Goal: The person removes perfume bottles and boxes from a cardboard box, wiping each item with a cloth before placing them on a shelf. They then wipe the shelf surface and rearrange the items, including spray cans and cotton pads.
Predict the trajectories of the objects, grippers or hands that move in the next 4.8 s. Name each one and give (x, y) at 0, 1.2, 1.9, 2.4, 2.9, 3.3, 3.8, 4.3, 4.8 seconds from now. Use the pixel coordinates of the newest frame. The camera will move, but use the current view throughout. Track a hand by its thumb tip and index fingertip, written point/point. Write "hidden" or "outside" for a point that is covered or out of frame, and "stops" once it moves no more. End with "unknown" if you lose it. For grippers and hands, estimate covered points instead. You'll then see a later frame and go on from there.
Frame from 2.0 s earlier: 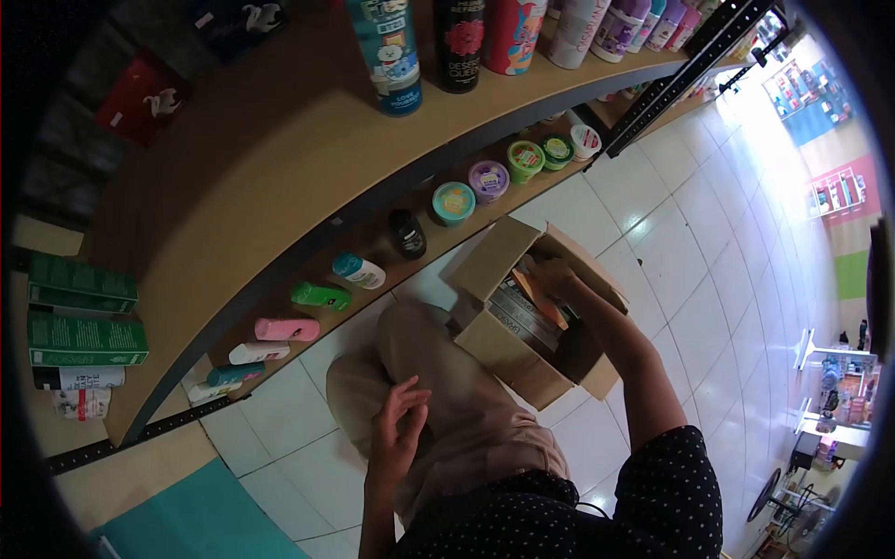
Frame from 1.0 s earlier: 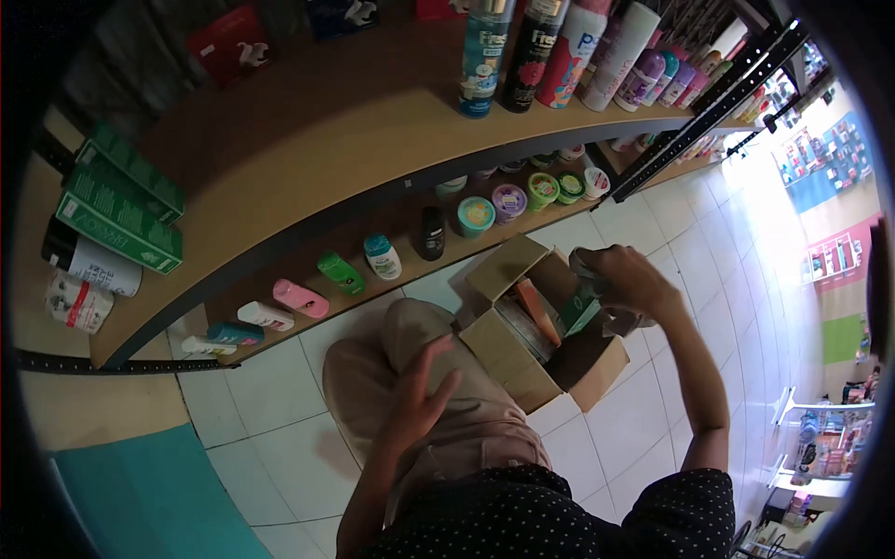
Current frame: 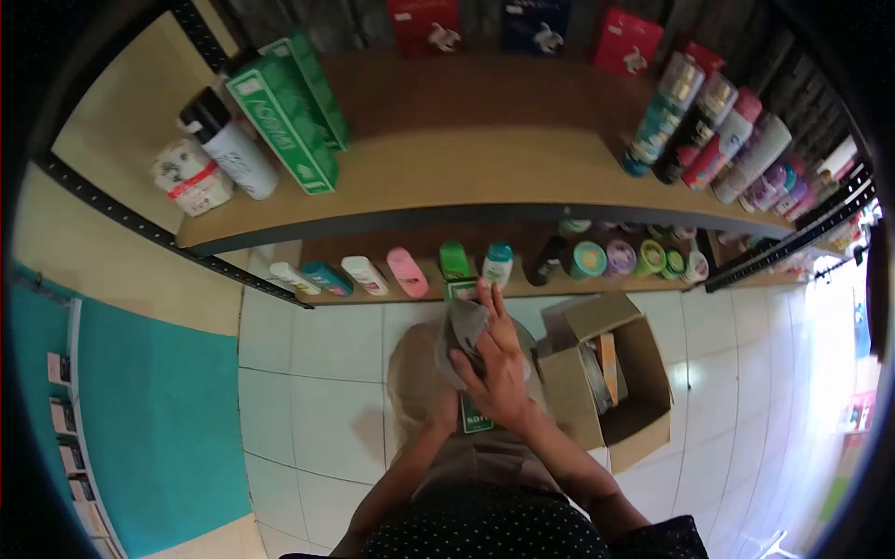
green Brasov perfume box: (471, 375) (332, 36) (329, 54) stops
grey cloth: (466, 335) (386, 104) (387, 115) (419, 94) (619, 395) (614, 380) (627, 367) (600, 371) (508, 326)
orange Brasov perfume box: (608, 368) (608, 368) (608, 368) (608, 368) (608, 368) (608, 368) (630, 348) (587, 339) (478, 338)
left hand: (460, 357)/(462, 332) (312, 285)/(250, 261) (336, 290)/(277, 264) (353, 295)/(291, 265) (482, 355)/(452, 309) (491, 362)/(470, 320) (495, 351)/(477, 313) (543, 373)/(539, 340) (452, 346)/(463, 334)
right hand: (459, 358)/(468, 337) (340, 85)/(354, 46) (343, 102)/(361, 74) (394, 43)/(405, 45) (639, 358)/(624, 368) (602, 362)/(621, 362) (620, 364)/(633, 360) (582, 358)/(596, 338) (555, 309)/(540, 288)

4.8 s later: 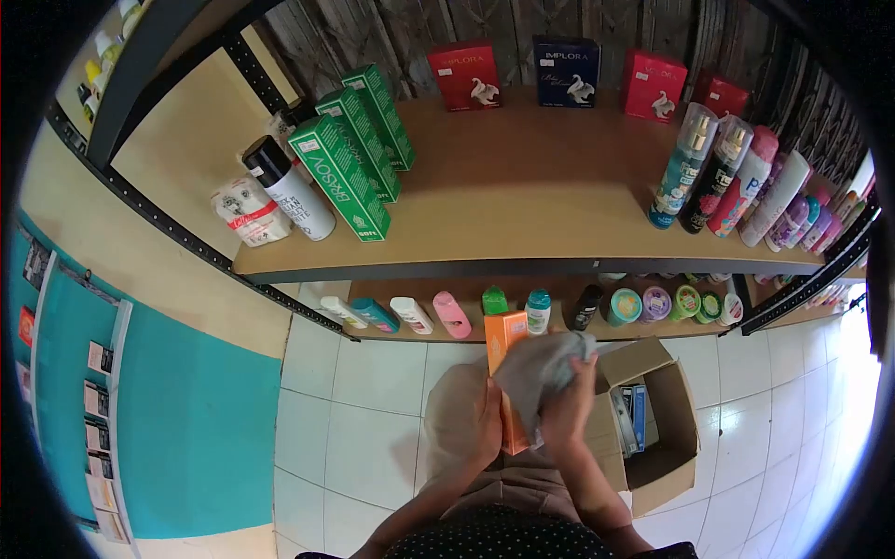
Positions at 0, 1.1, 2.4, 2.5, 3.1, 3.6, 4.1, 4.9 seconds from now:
grey cloth: (536, 370) (485, 284) (458, 254) (458, 253) (471, 335) (534, 414) (667, 424) (634, 401)
orange Brasov perfume box: (509, 380) (418, 164) (404, 165) (404, 164) (397, 171) stops
left hand: (485, 385)/(497, 376) (428, 200)/(447, 136) (364, 221)/(345, 194) (362, 227)/(331, 198) (469, 377)/(458, 339) (497, 388)/(498, 384) (542, 421)/(542, 410) (533, 415)/(533, 400)
right hand: (579, 356)/(568, 336) (438, 266)/(450, 222) (415, 233)/(430, 194) (416, 234)/(431, 194) (452, 299)/(465, 265) (534, 434)/(528, 432) (665, 422)/(663, 415) (617, 447)/(623, 420)

